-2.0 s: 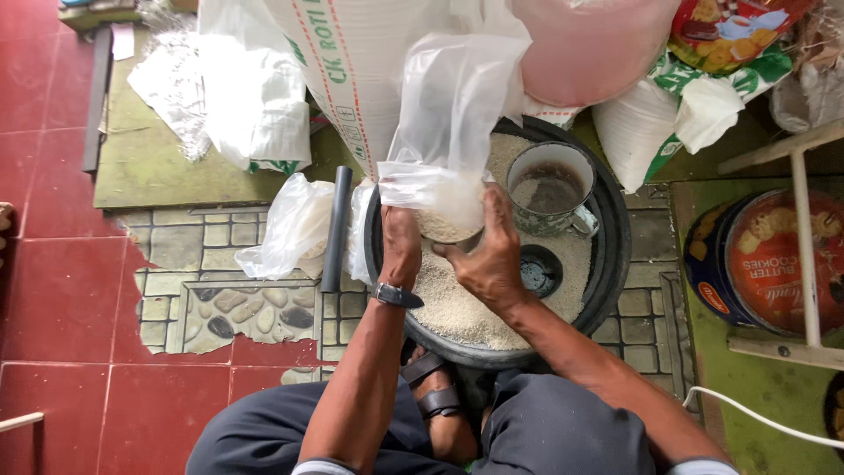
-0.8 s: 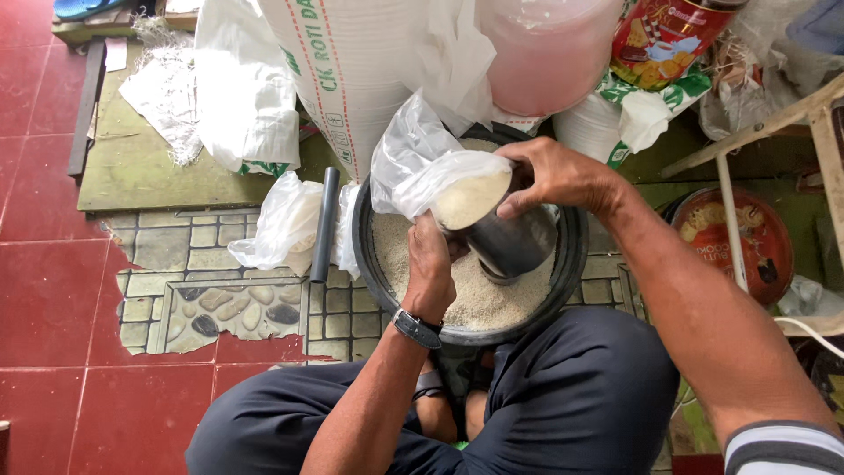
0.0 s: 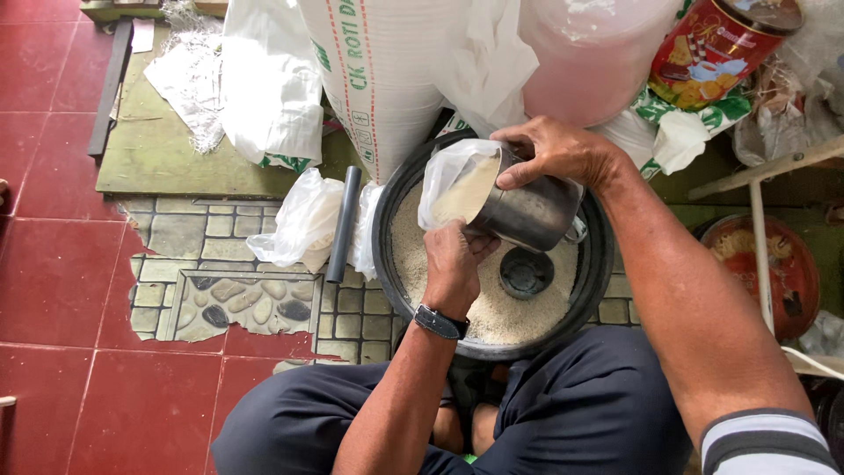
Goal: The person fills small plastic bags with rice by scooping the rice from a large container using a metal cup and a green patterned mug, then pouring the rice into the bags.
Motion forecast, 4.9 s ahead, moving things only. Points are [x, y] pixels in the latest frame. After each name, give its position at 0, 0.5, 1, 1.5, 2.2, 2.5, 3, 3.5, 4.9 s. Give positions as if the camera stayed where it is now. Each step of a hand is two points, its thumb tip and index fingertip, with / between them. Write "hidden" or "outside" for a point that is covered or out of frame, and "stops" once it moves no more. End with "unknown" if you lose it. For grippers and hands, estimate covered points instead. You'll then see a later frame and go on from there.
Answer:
clear plastic bag: [451, 185] [447, 180] [450, 175] [443, 173] [462, 178] [462, 186] [464, 184] [465, 196] [453, 197]
large metal cup: [522, 202] [514, 196] [521, 191] [498, 180] [531, 129] [534, 128] [538, 116] [538, 117] [522, 105]
left hand: [466, 211]/[482, 211] [469, 216]/[477, 218] [476, 211]/[477, 215] [473, 210]/[473, 216] [468, 207]/[475, 211] [460, 219]/[467, 223] [444, 204]/[463, 211] [435, 213]/[444, 226] [408, 156]/[415, 158]
right hand: [499, 187]/[483, 141] [490, 187]/[485, 140] [487, 186]/[499, 145] [466, 182]/[521, 156] [519, 130]/[570, 99] [515, 136]/[569, 94] [519, 126]/[573, 80] [513, 137]/[562, 88] [491, 134]/[545, 77]

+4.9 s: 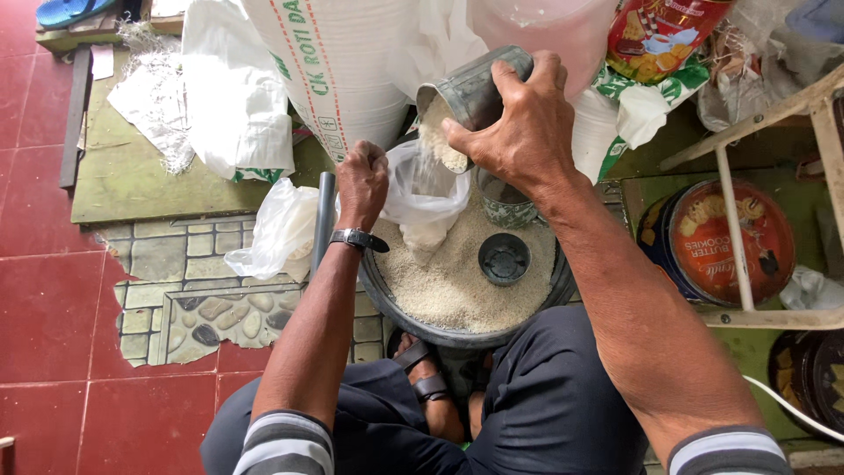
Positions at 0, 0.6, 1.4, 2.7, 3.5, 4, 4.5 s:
left hand: [377, 159]/[384, 161] [411, 184]/[417, 185] [499, 204]/[500, 206] [426, 235]/[435, 220] [426, 224]/[423, 214] [377, 201]/[401, 175] [382, 200]/[404, 152]
right hand: [448, 130]/[494, 69] [449, 126]/[496, 79] [446, 131]/[490, 78] [451, 146]/[495, 83] [445, 150]/[489, 76] [441, 148]/[489, 76] [448, 135]/[492, 55]

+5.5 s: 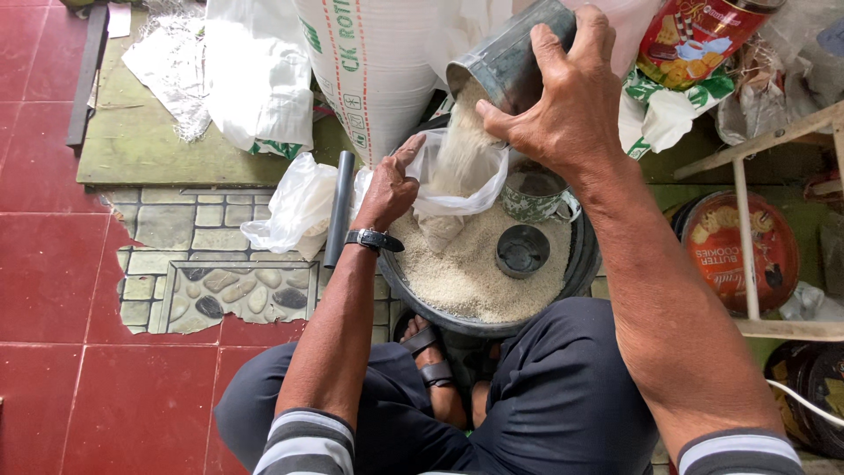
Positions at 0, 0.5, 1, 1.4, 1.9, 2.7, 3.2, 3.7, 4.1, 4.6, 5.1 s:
large metal cup: [509, 61] [510, 61] [508, 61] [501, 65] [503, 65] [500, 61] [496, 57] [505, 54] [503, 56] [502, 60] [470, 91]
right hand: [483, 110]/[535, 30] [485, 111]/[536, 28] [485, 111]/[536, 31] [480, 116]/[529, 34] [482, 115]/[531, 32] [478, 113]/[526, 28] [473, 102]/[530, 12] [481, 101]/[539, 13] [482, 107]/[531, 17] [486, 110]/[528, 21] [465, 148]/[483, 60]

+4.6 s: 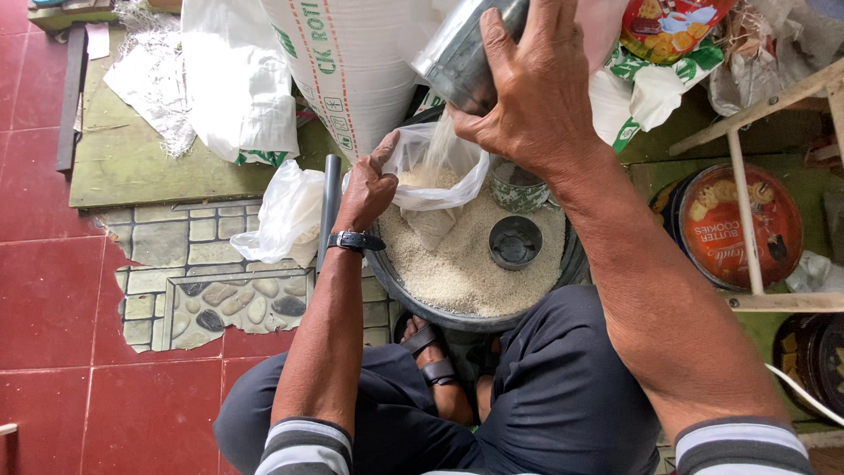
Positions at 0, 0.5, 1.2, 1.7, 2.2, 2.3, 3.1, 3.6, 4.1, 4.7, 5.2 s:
clear plastic bag: [437, 179] [430, 184] [465, 171] [462, 135] [444, 156] [444, 161] [438, 160] [431, 146] [448, 151] stops
large metal cup: [470, 53] [443, 87] [518, 30] [521, 33] [518, 49] [517, 50] [519, 52] [508, 68] [483, 130] [393, 222] [329, 176]
green patterned mug: [520, 186] [520, 186] [520, 186] [520, 186] [520, 186] [520, 186] [520, 186] [520, 186] [520, 186] [520, 186] [526, 167]
left hand: [385, 184]/[399, 132] [388, 180]/[398, 132] [416, 147]/[432, 156] [420, 87]/[439, 83] [395, 104]/[420, 94] [395, 118]/[413, 102] [431, 179]/[433, 179] [421, 136]/[443, 150] [397, 153]/[407, 163] [367, 234]/[369, 240] [331, 222]/[324, 228]
right hand: [459, 105]/[491, 10] [445, 146]/[452, 54] [492, 69]/outside [495, 73]/outside [491, 83]/outside [491, 84]/outside [499, 86]/outside [490, 97]/[556, 11] [514, 127]/[510, 126] [548, 144]/[563, 150] [552, 167]/[565, 170]

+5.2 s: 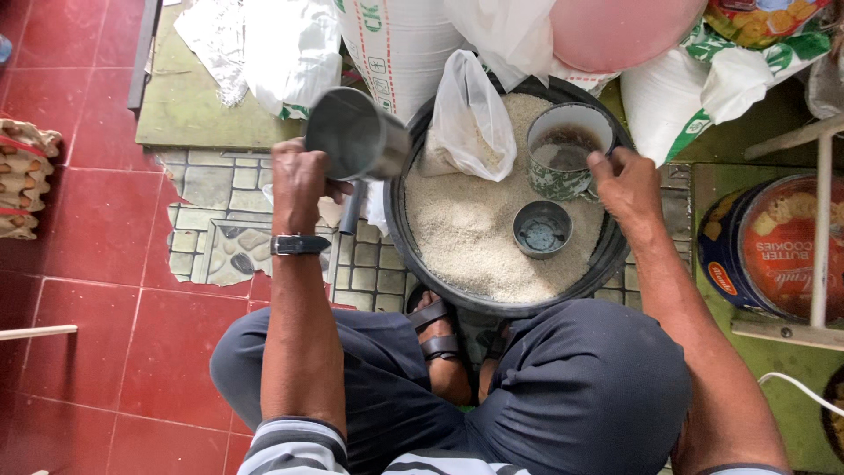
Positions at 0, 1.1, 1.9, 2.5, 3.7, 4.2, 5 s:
green patterned mug: [568, 152] [581, 137] [588, 135] [569, 169] [557, 203] [582, 194] [601, 188]
small dark metal cup: [541, 228] [541, 228] [469, 213] [448, 189] [454, 179] [482, 221] [514, 215]
left hand: [351, 182]/[343, 187] [324, 145]/[323, 168] [450, 223]/[457, 229] [480, 243]/[457, 226] [445, 179]/[424, 171] [463, 223]/[461, 212] [495, 220]/[489, 219]
right hand: [595, 153]/[610, 158] [603, 161]/[611, 181] [589, 171]/[596, 188] [552, 226]/[554, 230] [583, 225]/[595, 247] [607, 223]/[618, 246] [629, 223]/[647, 244]

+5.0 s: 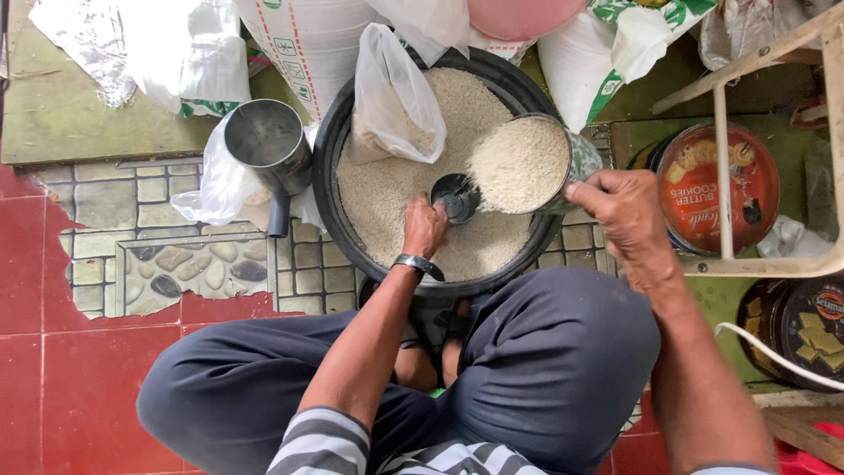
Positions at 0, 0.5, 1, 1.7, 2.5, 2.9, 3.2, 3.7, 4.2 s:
green patterned mug: [534, 165] [558, 148] [558, 143] [559, 152] [543, 160] [538, 160] [548, 158] [567, 155] [568, 157]
left hand: [437, 205]/[431, 205] [405, 211]/[394, 215] [348, 201]/[333, 220] [309, 190]/[312, 212] [298, 178]/[293, 216] [300, 179]/[289, 214] [298, 179]/[288, 215] [294, 179]/[285, 217] [293, 174]/[286, 214]
right hand: [563, 196]/[582, 214] [597, 170]/[619, 191] [596, 165]/[623, 192] [585, 175]/[611, 203] [571, 183]/[603, 211] [563, 183]/[594, 211] [568, 181]/[595, 209] [584, 179]/[606, 204] [585, 183]/[611, 212]

